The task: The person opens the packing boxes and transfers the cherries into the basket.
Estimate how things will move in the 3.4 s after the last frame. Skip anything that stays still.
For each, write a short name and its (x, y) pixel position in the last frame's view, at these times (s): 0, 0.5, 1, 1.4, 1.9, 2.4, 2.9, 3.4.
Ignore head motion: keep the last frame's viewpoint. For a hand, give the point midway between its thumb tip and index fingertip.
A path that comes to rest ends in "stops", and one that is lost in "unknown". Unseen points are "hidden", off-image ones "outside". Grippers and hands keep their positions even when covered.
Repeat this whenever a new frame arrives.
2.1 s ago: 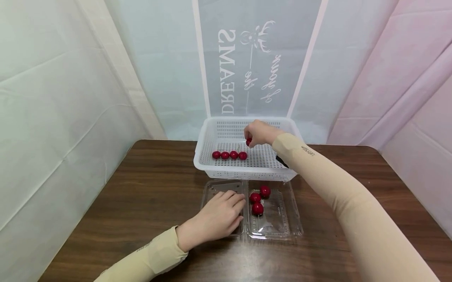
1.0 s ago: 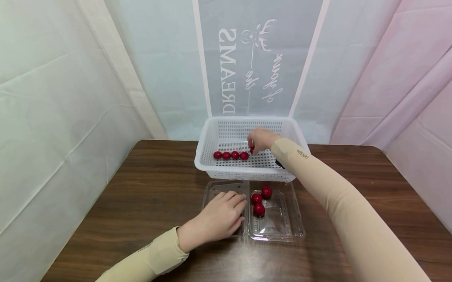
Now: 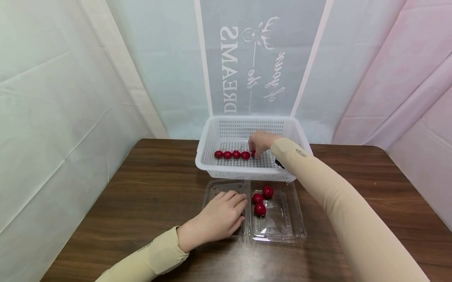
right hand: (258, 156) (257, 157) (256, 157) (255, 154) (256, 148) (266, 145) (275, 147) (280, 153)

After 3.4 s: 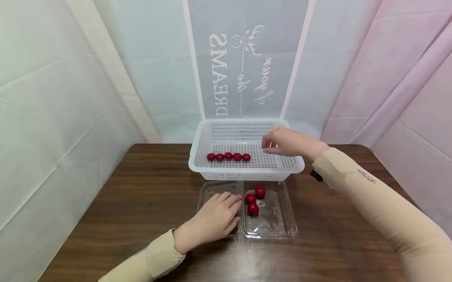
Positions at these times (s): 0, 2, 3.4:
right hand: (268, 153) (266, 194) (257, 213)

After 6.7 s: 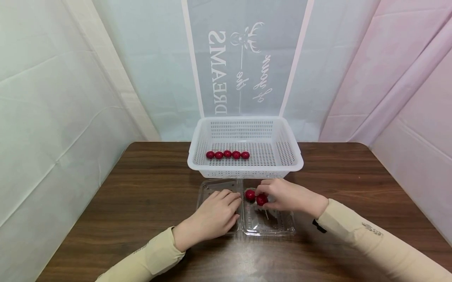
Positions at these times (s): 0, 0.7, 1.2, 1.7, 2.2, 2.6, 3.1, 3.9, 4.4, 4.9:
red cherry: (262, 200) (267, 191) (270, 185) (270, 177) (268, 169) (266, 164) (262, 158) (256, 149) (251, 146) (249, 145)
right hand: (263, 204) (270, 196) (272, 190) (273, 181) (271, 174) (268, 168) (265, 161) (260, 151) (254, 149) (251, 148)

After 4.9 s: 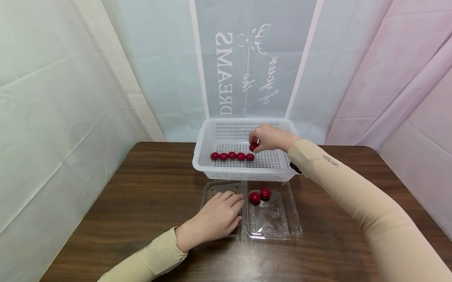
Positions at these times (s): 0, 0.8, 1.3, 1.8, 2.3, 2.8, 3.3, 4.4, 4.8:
red cherry: (254, 146) (252, 145) (252, 146) (253, 149) (256, 151) (257, 154) stops
right hand: (256, 150) (256, 148) (256, 149) (259, 151) (261, 153) (262, 156) (262, 158) (259, 152) (259, 147)

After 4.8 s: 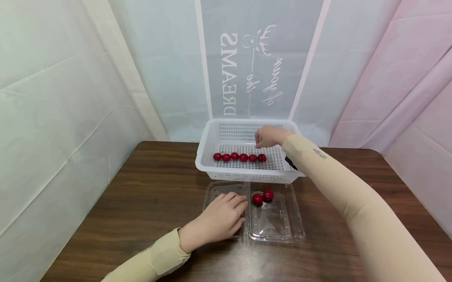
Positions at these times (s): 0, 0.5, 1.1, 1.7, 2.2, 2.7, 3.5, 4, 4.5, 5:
right hand: (262, 149) (265, 147) (269, 155) (271, 168) (275, 178) (274, 191) (275, 197) (275, 199) (274, 202) (274, 203)

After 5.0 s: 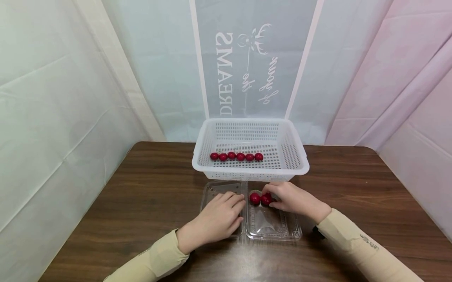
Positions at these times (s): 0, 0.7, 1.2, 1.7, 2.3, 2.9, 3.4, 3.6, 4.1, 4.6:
red cherry: (266, 200) (270, 197) (273, 194) (277, 192) (279, 180) (278, 167) (272, 158) (269, 155) (261, 149) (259, 144)
right hand: (271, 202) (273, 200) (277, 198) (282, 196) (283, 183) (282, 170) (275, 162) (272, 158) (264, 152) (262, 147)

